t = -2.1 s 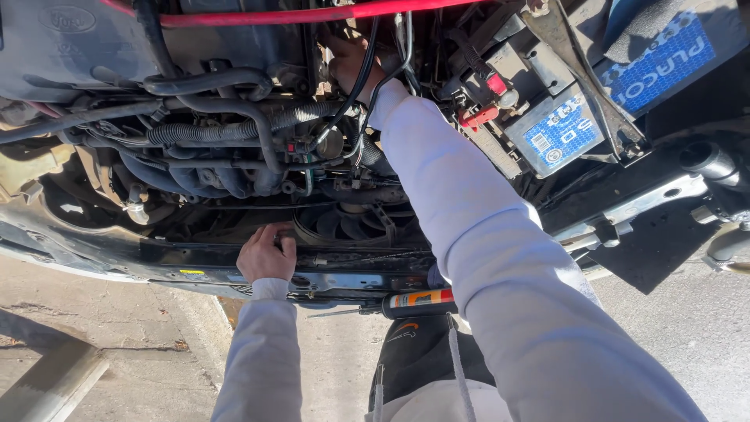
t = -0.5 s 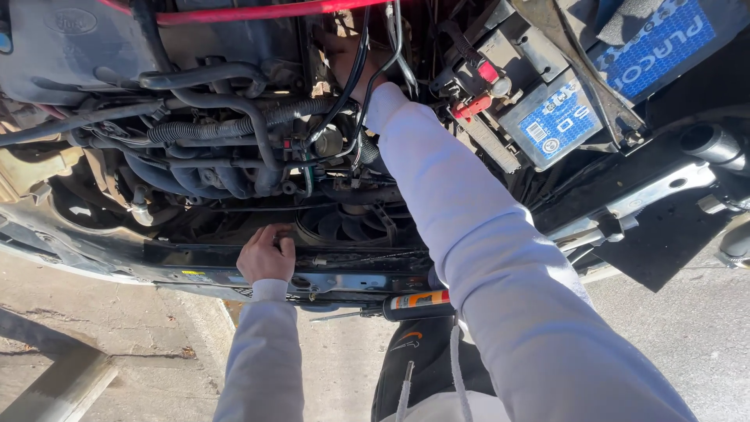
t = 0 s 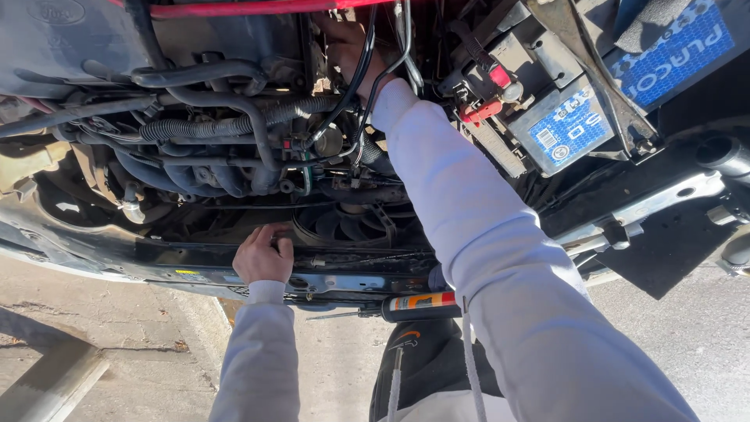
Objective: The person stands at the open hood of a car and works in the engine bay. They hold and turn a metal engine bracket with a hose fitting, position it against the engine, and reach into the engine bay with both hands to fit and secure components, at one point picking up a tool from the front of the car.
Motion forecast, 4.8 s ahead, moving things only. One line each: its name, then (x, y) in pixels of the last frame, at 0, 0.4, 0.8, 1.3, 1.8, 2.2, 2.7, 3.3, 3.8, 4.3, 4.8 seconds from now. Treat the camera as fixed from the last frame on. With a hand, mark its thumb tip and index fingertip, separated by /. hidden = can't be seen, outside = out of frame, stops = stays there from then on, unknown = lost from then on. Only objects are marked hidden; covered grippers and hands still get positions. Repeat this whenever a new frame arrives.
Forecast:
metal engine housing with hose fittings: (734, 182) (734, 182) (734, 182) (734, 182) (734, 182) (734, 182) (734, 182) (734, 182) (734, 182) outside outside
left hand: (280, 242)/(284, 232) (280, 242)/(283, 232) (279, 242)/(283, 234) (280, 243)/(283, 235) (281, 245)/(283, 236) (281, 247)/(284, 238) (282, 248)/(286, 239) (285, 223)/(287, 211) (415, 274)/(418, 256) (637, 174)/outside (628, 144)/(718, 88)
right hand: (331, 57)/(315, 16) (341, 65)/(319, 21) (330, 51)/(314, 20) (338, 71)/(320, 28) (332, 51)/(321, 39) (338, 46)/(328, 30) (371, 88)/(367, 83) (511, 323)/(496, 281) (717, 262)/(741, 227) (694, 248)/(728, 195) (749, 213)/outside

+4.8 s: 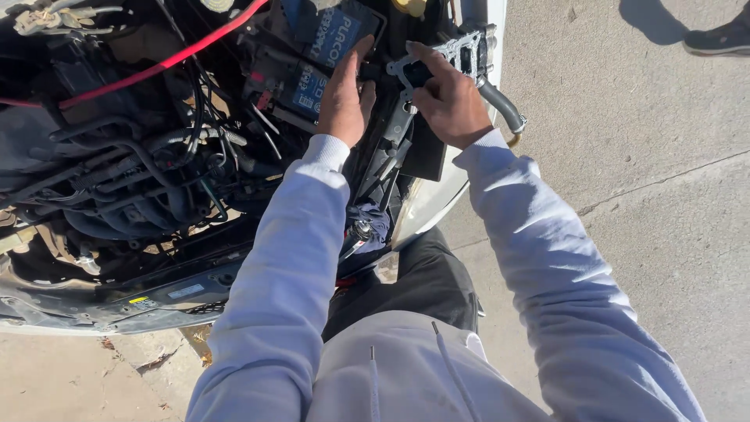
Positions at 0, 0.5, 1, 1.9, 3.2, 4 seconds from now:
right hand: (419, 92)/(417, 39) (413, 104)/(383, 63) (417, 103)/(391, 72) (437, 94)/(428, 67) (427, 103)/(398, 69) (417, 114)/(392, 87)

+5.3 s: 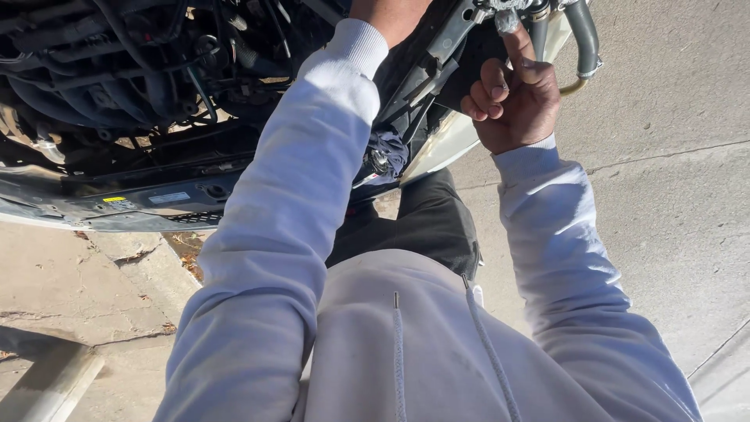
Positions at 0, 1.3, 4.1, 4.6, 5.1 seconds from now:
right hand: (523, 64)/(508, 26) outside unknown

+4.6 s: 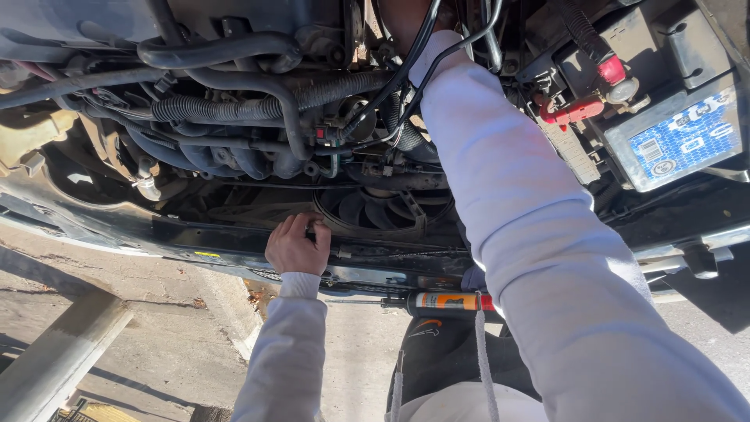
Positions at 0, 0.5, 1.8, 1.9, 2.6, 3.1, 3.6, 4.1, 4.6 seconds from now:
left hand: (316, 224)/(317, 222) (315, 226)/(317, 226) (301, 221)/(303, 217) (296, 222)/(299, 216) (727, 234)/outside (727, 197)/outside (724, 190)/outside (726, 193)/outside (734, 195)/outside

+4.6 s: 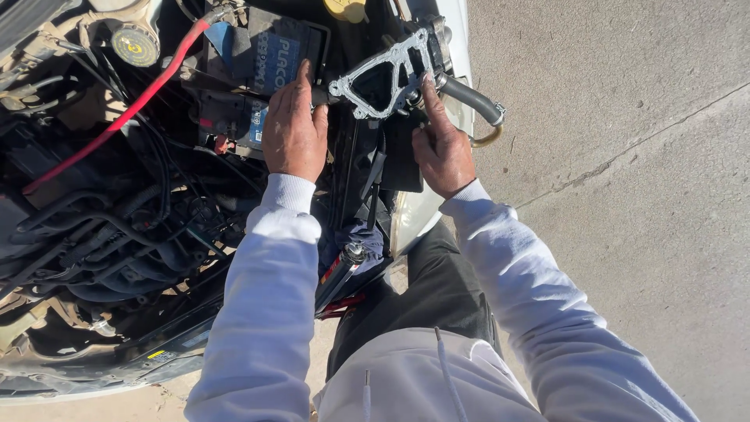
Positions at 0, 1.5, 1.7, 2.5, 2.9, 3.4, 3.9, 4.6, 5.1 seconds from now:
metal engine housing with hose fittings: (389, 77) (388, 78) (387, 78) (428, 58) stops
left hand: (323, 106)/(302, 62) (320, 107)/(299, 60) (319, 106)/(299, 60) (282, 218)/(275, 204) (221, 286)/(225, 284) (216, 276)/(217, 279) stops
right hand: (422, 138)/(430, 78) (423, 143)/(408, 119) (430, 132)/(413, 95) (373, 210)/(343, 198) (242, 187)/(232, 177) (195, 138)/(188, 135) (208, 151)/(201, 148) (216, 154)/(208, 148) (211, 160)/(208, 141)

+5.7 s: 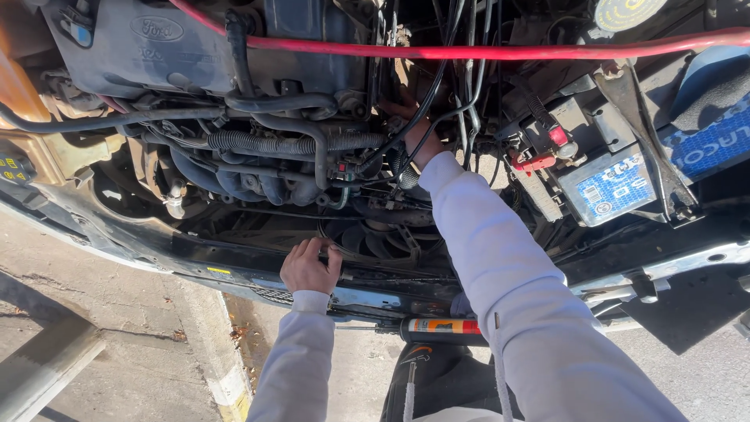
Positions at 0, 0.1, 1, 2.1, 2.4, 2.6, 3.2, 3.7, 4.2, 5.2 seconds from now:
right hand: (389, 107)/(395, 90) (391, 114)/(387, 97) (392, 115)/(386, 99) (382, 114)/(374, 95) (383, 112)/(376, 90) (379, 110)/(377, 73) (397, 116)/(378, 64) (383, 53)/(391, 21) (392, 53)/(384, 30) (390, 39)/(384, 19)

